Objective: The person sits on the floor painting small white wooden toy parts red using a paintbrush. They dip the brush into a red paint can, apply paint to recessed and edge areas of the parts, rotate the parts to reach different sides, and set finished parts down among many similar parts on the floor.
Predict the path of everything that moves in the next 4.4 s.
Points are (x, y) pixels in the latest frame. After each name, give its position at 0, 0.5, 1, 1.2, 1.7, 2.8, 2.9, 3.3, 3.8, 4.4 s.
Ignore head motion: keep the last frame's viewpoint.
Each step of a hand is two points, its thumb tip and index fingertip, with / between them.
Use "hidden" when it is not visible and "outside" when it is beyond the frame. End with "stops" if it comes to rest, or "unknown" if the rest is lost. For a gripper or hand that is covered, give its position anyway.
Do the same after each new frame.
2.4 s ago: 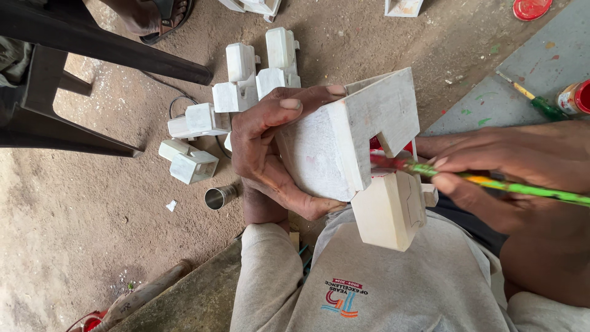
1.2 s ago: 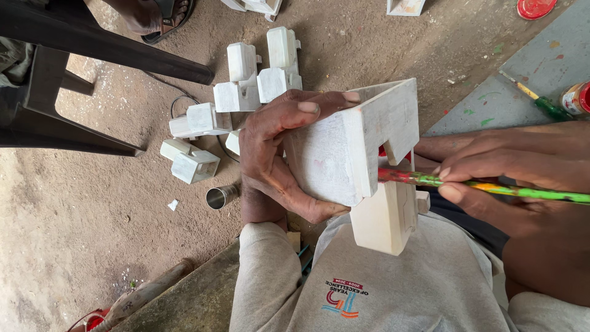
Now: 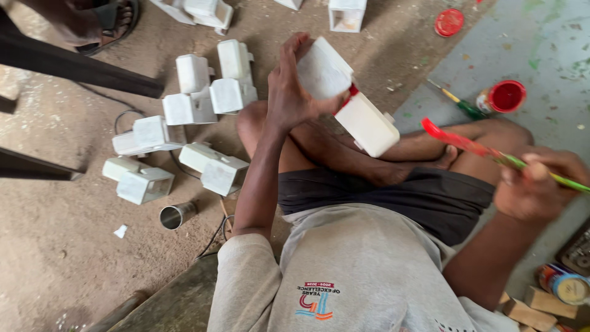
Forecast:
white wooden toy truck with red-painted interior: (348, 97) (346, 92) (350, 86) (348, 86) (344, 92) (363, 70) (367, 65) (384, 59) (374, 48) (378, 46)
green-handled paintbrush with red tip: (502, 158) (475, 139) (460, 135) (458, 135) (453, 133) (479, 133) (481, 137) (516, 145) (538, 140) (543, 124)
left hand: (345, 94)/(301, 33) (349, 66)/(306, 31) (353, 58)/(322, 23) (354, 59)/(323, 24) (339, 83)/(325, 50) (348, 65)/(319, 35) (348, 62)/(318, 41) (353, 59)/(328, 62) (337, 57)/(330, 60) (336, 61)/(329, 59)
right hand: (540, 173)/(534, 171) (484, 135)/(482, 134) (471, 128)/(465, 124) (468, 127)/(463, 123) (465, 126)/(458, 121) (502, 135)/(493, 128) (508, 140)/(497, 133) (530, 152)/(531, 147) (540, 122)/(545, 122) (533, 99)/(531, 101)

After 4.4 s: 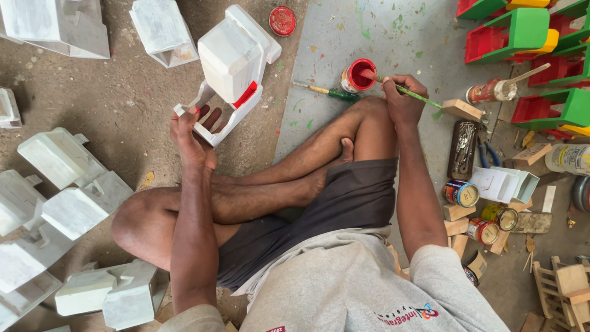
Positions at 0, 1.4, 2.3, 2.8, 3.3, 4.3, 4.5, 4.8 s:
white wooden toy truck with red-painted interior: (230, 72) (219, 66) (207, 58) stops
green-handled paintbrush with red tip: (401, 89) (428, 107) (297, 116) (286, 114) (277, 118) (274, 127) (269, 127) (266, 135)
left hand: (195, 109)/(184, 103) (186, 106)/(189, 99) (176, 104)/(195, 95) (176, 106)/(194, 97) (176, 106)/(194, 98) (175, 106)/(190, 98) stops
right hand: (385, 71)/(384, 73) (425, 95)/(425, 96) (292, 112)/(296, 103) (271, 106)/(274, 100) (259, 107)/(263, 100) (256, 112)/(262, 107) (250, 113)/(256, 106) (248, 119)/(250, 111)

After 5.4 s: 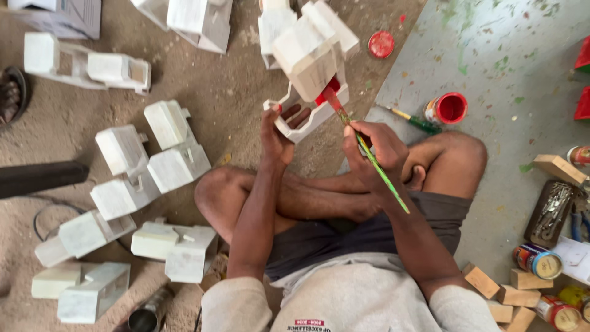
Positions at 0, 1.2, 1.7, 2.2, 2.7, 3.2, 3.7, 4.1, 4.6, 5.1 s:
white wooden toy truck with red-painted interior: (311, 72) (307, 66) (307, 69) (308, 69) (301, 63) (319, 90) (329, 117) (369, 164) (401, 175) (402, 175)
green-handled paintbrush with red tip: (364, 148) (379, 160) (371, 145) (379, 148) (415, 169) (433, 178) (486, 138) (523, 126) (573, 132) (562, 129)
left hand: (274, 104)/(286, 96) (270, 109)/(290, 97) (272, 104)/(292, 94) (273, 104)/(289, 95) (267, 99)/(277, 96) (273, 114)/(276, 111) (275, 141)/(281, 135) (310, 158)/(287, 130) (329, 231)/(282, 117) (345, 227)/(303, 121)
right hand: (348, 126)/(354, 120) (357, 141)/(364, 133) (350, 124)/(355, 117) (356, 124)/(360, 118) (408, 163)/(416, 156) (422, 172)/(426, 162) (494, 157)/(486, 126) (535, 153)/(522, 117) outside/(585, 121) (586, 157)/(571, 124)

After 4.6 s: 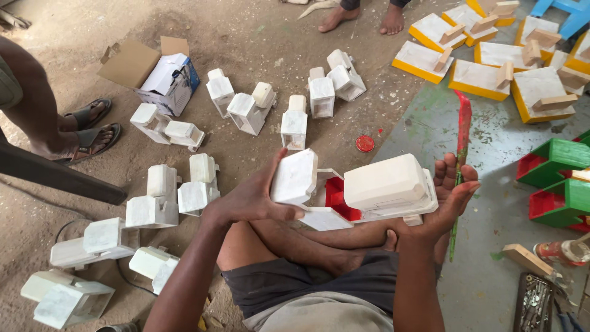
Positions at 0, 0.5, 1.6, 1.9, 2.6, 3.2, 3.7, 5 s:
white wooden toy truck with red-painted interior: (352, 191) (352, 189) (333, 184) (326, 186) (320, 191) (318, 187) (319, 177) (309, 165)
green-handled paintbrush with red tip: (458, 173) (453, 173) (469, 246) (426, 240) (411, 223) (403, 213) (409, 219) (449, 195)
left hand: (297, 220)/(281, 148) (307, 211)/(292, 146) (302, 222)/(292, 142) (299, 227)/(292, 144) (298, 231)/(294, 147) (297, 226)/(293, 145) (291, 217)/(285, 138) (281, 190)/(265, 127)
right hand: (475, 189)/(466, 170) (469, 189)/(460, 172) (494, 248)/(500, 225) (446, 252)/(445, 230) (377, 221)/(371, 208) (365, 212)/(362, 198) (400, 220)/(396, 209) (437, 185)/(439, 183)

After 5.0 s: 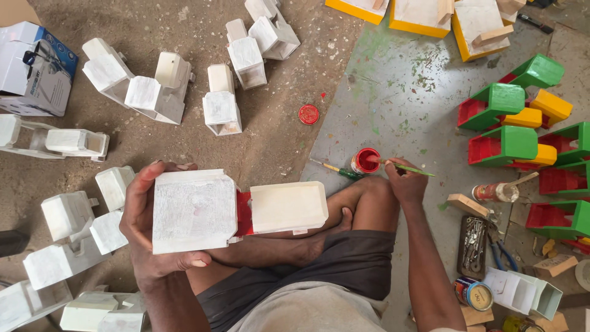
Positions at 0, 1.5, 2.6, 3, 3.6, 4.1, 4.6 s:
white wooden toy truck with red-painted interior: (238, 209) (235, 198) (247, 197) (236, 196) (232, 200) (239, 198) (242, 198)
green-handled paintbrush with red tip: (399, 166) (450, 187) (400, 229) (378, 247) (321, 265) (311, 271) (313, 272)
left hand: (207, 261)/(164, 169) (191, 230)/(152, 158) (199, 196)/(162, 157) (210, 209)/(155, 163) (231, 228)/(152, 177) (245, 235)/(161, 182) (252, 232)/(160, 184)
right hand: (387, 157)/(389, 153) (443, 178)/(443, 174) (394, 234)/(391, 223) (375, 252)/(378, 240) (324, 262)/(327, 259) (311, 271)/(312, 263) (308, 269)/(307, 269)

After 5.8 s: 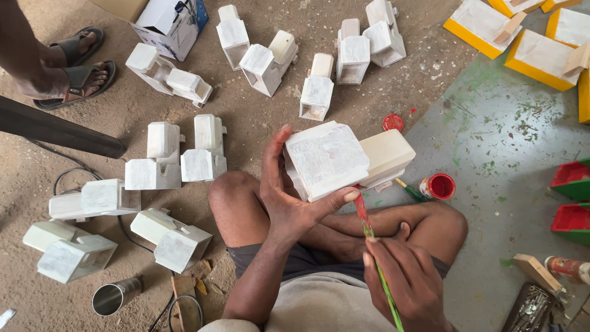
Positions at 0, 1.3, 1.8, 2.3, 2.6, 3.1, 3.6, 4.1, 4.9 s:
white wooden toy truck with red-painted interior: (347, 162) (344, 161) (346, 162) (347, 162) (348, 162) (350, 164) (348, 164) (351, 174) (343, 171)
green-handled paintbrush with red tip: (377, 261) (384, 256) (380, 261) (384, 262) (388, 261) (385, 260) (379, 260) (389, 266) (405, 277)
left hand: (351, 196)/(285, 130) (352, 194)/(287, 132) (355, 194)/(288, 132) (354, 194)/(288, 132) (352, 195)/(289, 131) (351, 197)/(288, 132) (351, 199)/(290, 134) (340, 215)/(290, 134) (323, 207)/(280, 128)
right hand: (371, 253)/(375, 240) (382, 254)/(387, 248) (374, 253)/(380, 243) (380, 253)/(385, 243) (387, 258)/(391, 252) (379, 250)/(385, 240) (372, 248)/(379, 239) (382, 255)/(385, 245) (413, 301)/(420, 280)

